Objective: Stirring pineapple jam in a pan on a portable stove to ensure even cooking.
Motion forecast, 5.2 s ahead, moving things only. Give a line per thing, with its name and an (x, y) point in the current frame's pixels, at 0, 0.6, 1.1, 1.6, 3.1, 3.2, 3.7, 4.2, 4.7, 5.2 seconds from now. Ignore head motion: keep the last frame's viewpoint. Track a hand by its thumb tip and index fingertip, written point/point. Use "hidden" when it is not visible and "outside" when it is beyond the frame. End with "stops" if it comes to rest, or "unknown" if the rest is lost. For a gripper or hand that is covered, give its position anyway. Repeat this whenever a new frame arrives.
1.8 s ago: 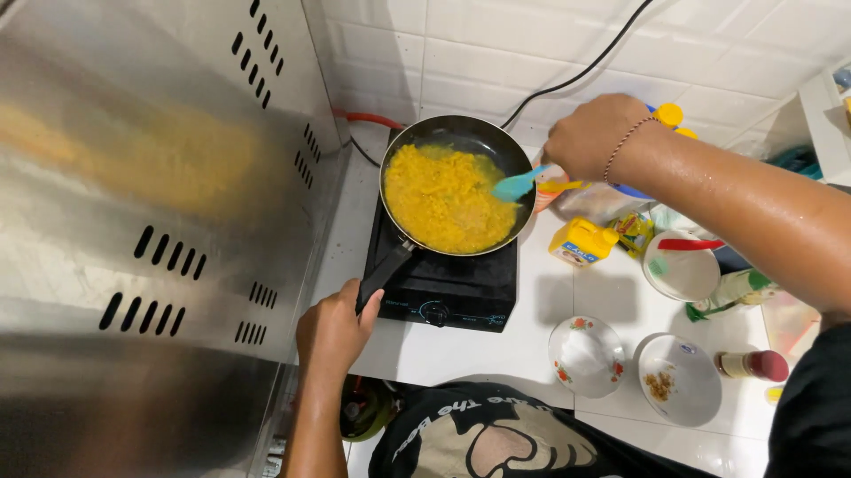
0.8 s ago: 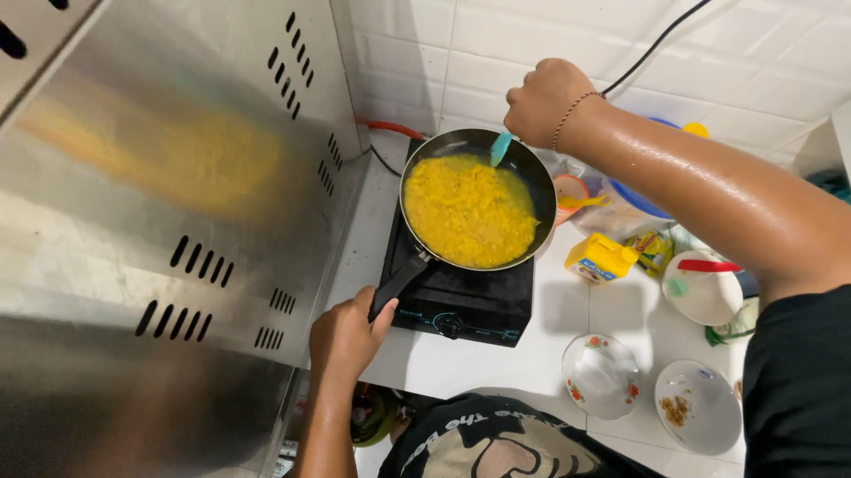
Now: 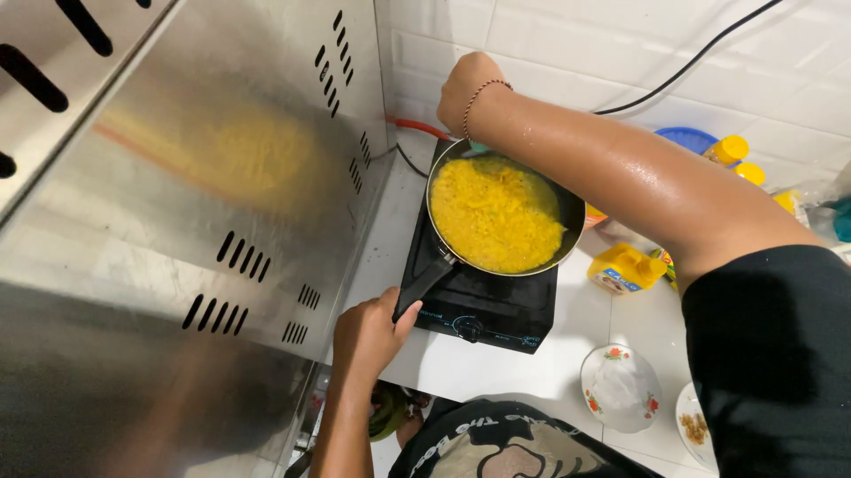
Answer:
turquoise silicone spatula: (475, 149) (468, 153) (436, 198) (551, 244) (539, 200) (536, 211) (548, 185) (563, 224) (589, 208) (543, 207)
left hand: (417, 306)/(395, 310) (416, 306)/(395, 301) (414, 305)/(396, 309) (417, 308)/(394, 298) (437, 405)/(430, 338) (407, 433)/(461, 380) (307, 463)/(338, 434) (382, 438)/(384, 429) (426, 316)/(380, 285) (417, 307)/(394, 285)
right hand: (468, 107)/(480, 122) (484, 117)/(489, 133) (464, 178)/(475, 188) (620, 248)/(603, 246) (594, 233)/(571, 212) (588, 237)/(567, 220) (590, 224)/(580, 200) (605, 271)/(599, 239) (623, 253)/(614, 235) (576, 239)/(565, 220)

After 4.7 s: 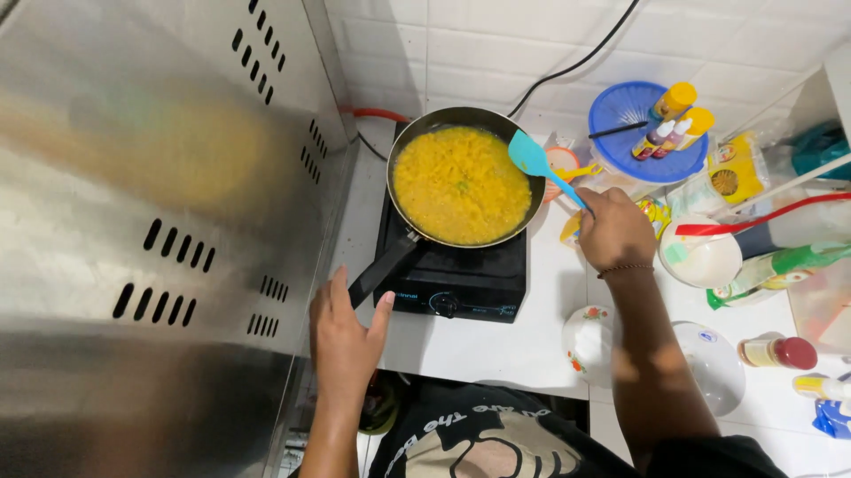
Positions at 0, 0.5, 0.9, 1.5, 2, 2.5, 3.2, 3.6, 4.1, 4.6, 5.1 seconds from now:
turquoise silicone spatula: (548, 173) (503, 177) (481, 188) (507, 177) (515, 186) (489, 177) (494, 153) (482, 159) (440, 187) (461, 180) (463, 177)
left hand: (389, 294)/(341, 270) (385, 289)/(361, 270) (386, 287)/(364, 274) (388, 291)/(366, 274) (388, 296)/(370, 282) stops
right hand: (585, 212)/(575, 196) (538, 204)/(526, 187) (538, 213)/(519, 201) (548, 204)/(533, 198) (556, 211)/(537, 205) (522, 200)/(512, 196) (527, 172)/(522, 179) (516, 174)/(509, 177) (481, 199)/(473, 205) (492, 193)/(487, 200) (497, 191)/(487, 189)

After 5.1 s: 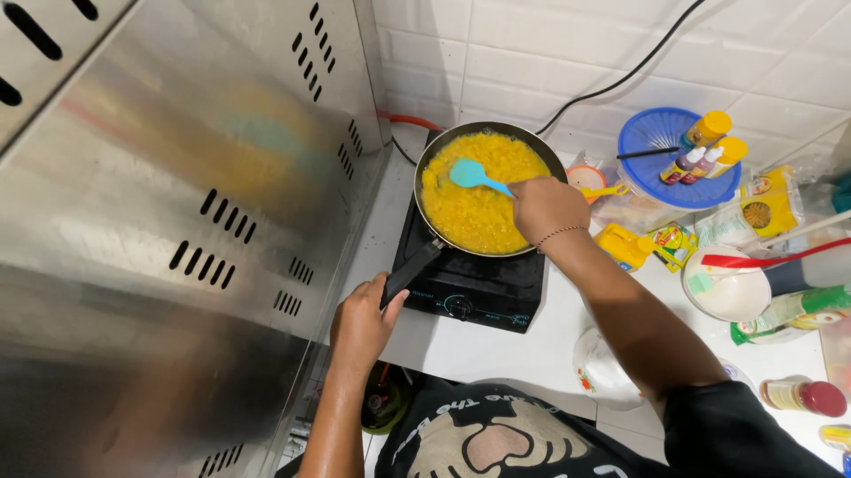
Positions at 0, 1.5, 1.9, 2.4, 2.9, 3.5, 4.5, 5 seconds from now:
turquoise silicone spatula: (485, 181) (520, 208) (538, 217) (576, 193) (524, 212) (513, 186) (528, 204) (543, 193)
right hand: (517, 196)/(507, 194) (567, 219)/(556, 215) (587, 228)/(575, 224) (618, 217)/(602, 206) (585, 229)/(567, 220) (556, 212)/(544, 206) (575, 230)/(566, 221) (583, 224)/(576, 217)

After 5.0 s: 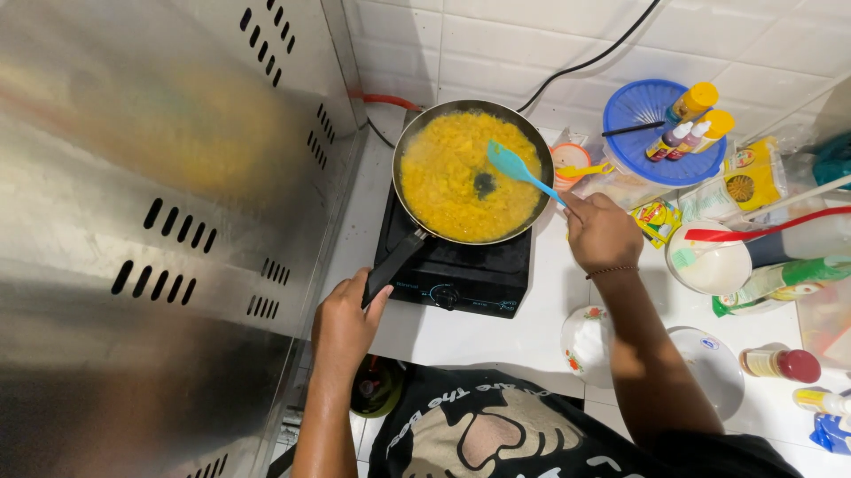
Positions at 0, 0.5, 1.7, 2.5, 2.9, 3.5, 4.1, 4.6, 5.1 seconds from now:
turquoise silicone spatula: (529, 178) (538, 173) (495, 237) (511, 215) (516, 195) (519, 235) (524, 153) (527, 170) (498, 191)
right hand: (571, 210)/(564, 202) (581, 207)/(573, 200) (546, 240)/(536, 238) (568, 221)/(554, 210) (571, 206)/(559, 196) (572, 231)/(553, 219) (565, 183)/(558, 169) (556, 184)/(547, 176) (551, 212)/(544, 211)

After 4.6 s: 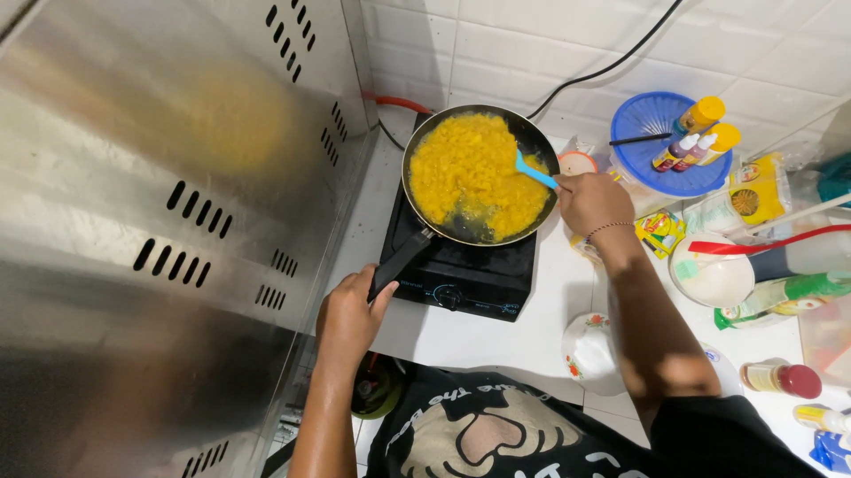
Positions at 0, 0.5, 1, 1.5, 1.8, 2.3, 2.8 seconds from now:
turquoise silicone spatula: (535, 174) (505, 192) (503, 183) (506, 163) (510, 156) (508, 156) (516, 150)
right hand: (562, 189)/(553, 181) (557, 215)/(550, 214) (548, 207)/(537, 202) (551, 186)/(543, 184) (553, 177)/(543, 174) stops

